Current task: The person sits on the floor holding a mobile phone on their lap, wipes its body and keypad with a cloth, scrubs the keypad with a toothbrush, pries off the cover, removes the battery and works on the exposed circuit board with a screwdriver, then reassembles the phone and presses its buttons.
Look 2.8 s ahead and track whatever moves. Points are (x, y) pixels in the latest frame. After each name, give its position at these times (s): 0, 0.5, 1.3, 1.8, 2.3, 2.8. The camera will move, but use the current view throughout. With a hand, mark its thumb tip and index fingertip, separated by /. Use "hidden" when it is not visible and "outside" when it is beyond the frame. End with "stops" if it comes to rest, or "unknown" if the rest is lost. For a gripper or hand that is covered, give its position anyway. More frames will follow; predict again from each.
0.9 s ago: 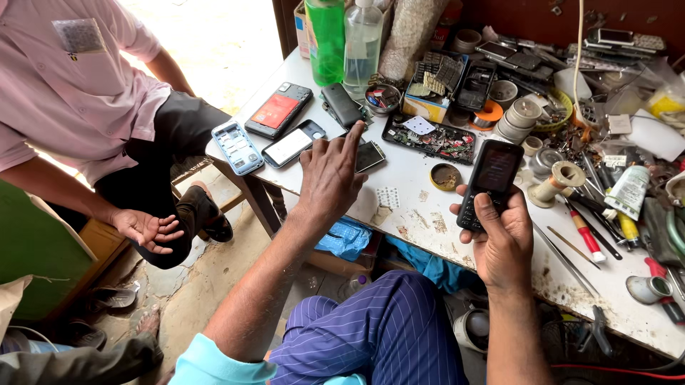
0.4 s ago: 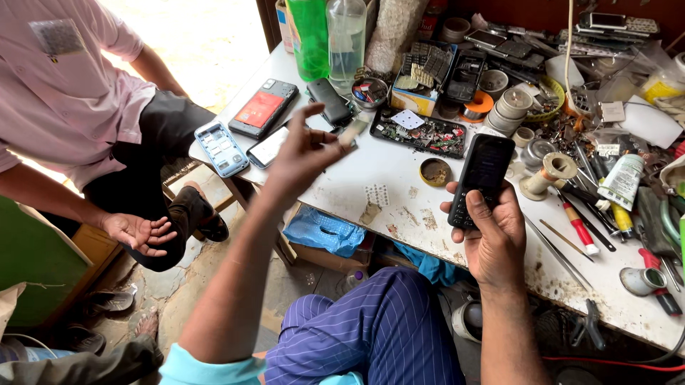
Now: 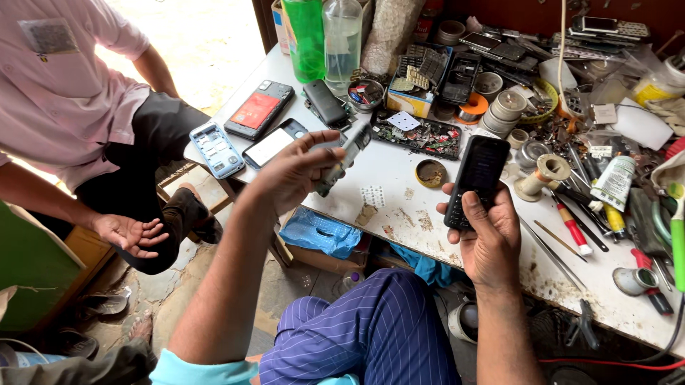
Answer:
opened phone with green keypad circuit board: (342, 157) (380, 176) stops
dark grey phone back cover: hidden (317, 154) (341, 158) (354, 163) stops
left hand: (342, 154)/(341, 135) (399, 189)/(365, 132) (349, 178)/(323, 120) (349, 163)/(333, 122) (298, 265)/(293, 257) (292, 276)/(296, 295)

